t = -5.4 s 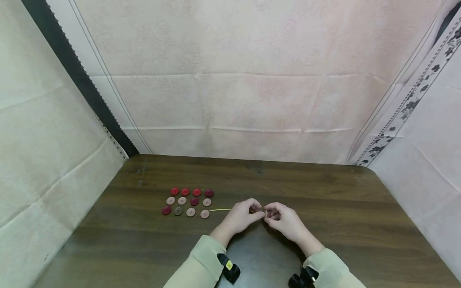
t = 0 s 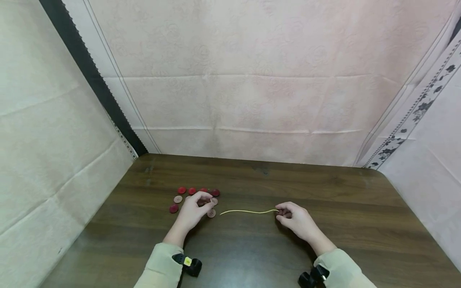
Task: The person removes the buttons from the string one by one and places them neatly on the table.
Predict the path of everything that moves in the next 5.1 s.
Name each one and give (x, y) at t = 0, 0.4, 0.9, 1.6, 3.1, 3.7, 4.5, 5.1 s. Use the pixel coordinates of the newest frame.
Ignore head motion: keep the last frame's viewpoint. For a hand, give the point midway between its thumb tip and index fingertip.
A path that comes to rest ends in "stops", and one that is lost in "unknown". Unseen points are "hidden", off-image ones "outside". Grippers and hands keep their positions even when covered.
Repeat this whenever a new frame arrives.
pale pink button: (212, 201) (204, 202) (191, 203) (179, 204) (170, 213) (169, 217) stops
left hand: (212, 201) (203, 202) (190, 203) (179, 202) (170, 213) (169, 216) (171, 216) (181, 206)

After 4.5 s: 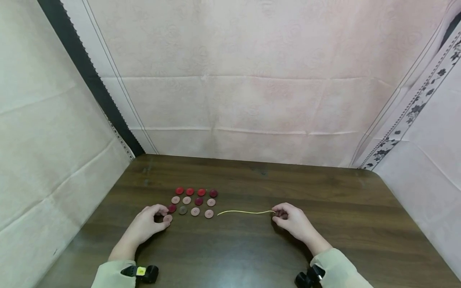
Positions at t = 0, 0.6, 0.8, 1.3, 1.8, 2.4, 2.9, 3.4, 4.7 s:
yellow string: (247, 212) (247, 212) (247, 212) (248, 212) (249, 213) (261, 212) (229, 212) stops
left hand: (168, 217) (179, 206) (191, 203) (222, 204) (238, 207) (255, 208) (266, 210) (267, 210) (264, 207)

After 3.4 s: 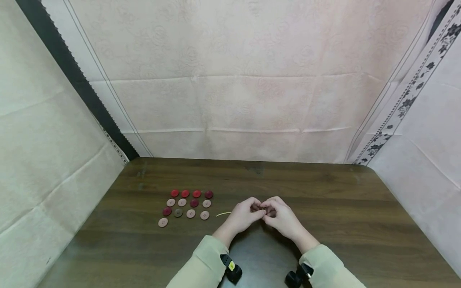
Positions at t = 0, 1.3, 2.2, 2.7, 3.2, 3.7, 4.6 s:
yellow string: (225, 213) (222, 214) (259, 207) (260, 208) (261, 210) (260, 208) (253, 207)
gray-brown button: hidden hidden (255, 207) (253, 208) (254, 209) (249, 207) (230, 206)
red button: hidden (262, 207) (265, 206) (269, 207) (270, 210) (271, 208) (273, 206)
left hand: (262, 210) (260, 206) (255, 205) (252, 207) (252, 208) (246, 206) (227, 205)
right hand: (260, 212) (260, 211) (266, 211) (270, 212) stops

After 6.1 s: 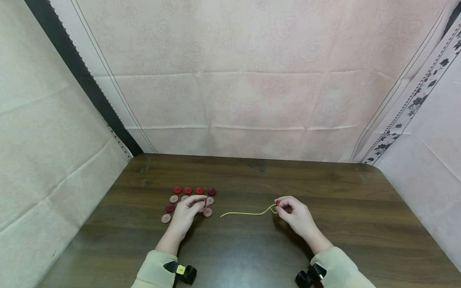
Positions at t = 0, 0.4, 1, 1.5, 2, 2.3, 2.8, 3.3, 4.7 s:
gray-brown button: (205, 202) (200, 201) (187, 206) (180, 210) (178, 216) (177, 218) (176, 220) hidden (178, 221)
left hand: (203, 200) (197, 199) (184, 206) (180, 209) (178, 216) (178, 218) (179, 219) (181, 214) (239, 205)

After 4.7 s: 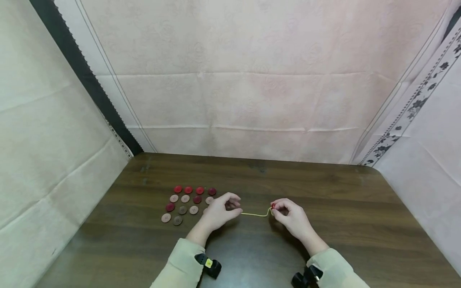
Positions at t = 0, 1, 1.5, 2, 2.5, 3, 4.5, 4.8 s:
red button: (273, 206) (264, 211) (262, 212) (259, 212) (256, 211) (252, 210) (241, 208) (240, 209)
left hand: (239, 205) (263, 213) (263, 214) (259, 213) (257, 212) (253, 211) (241, 209) (240, 209)
right hand: (271, 211) (263, 215) (262, 216) (263, 215) (265, 214) (267, 213) (271, 213) (270, 212)

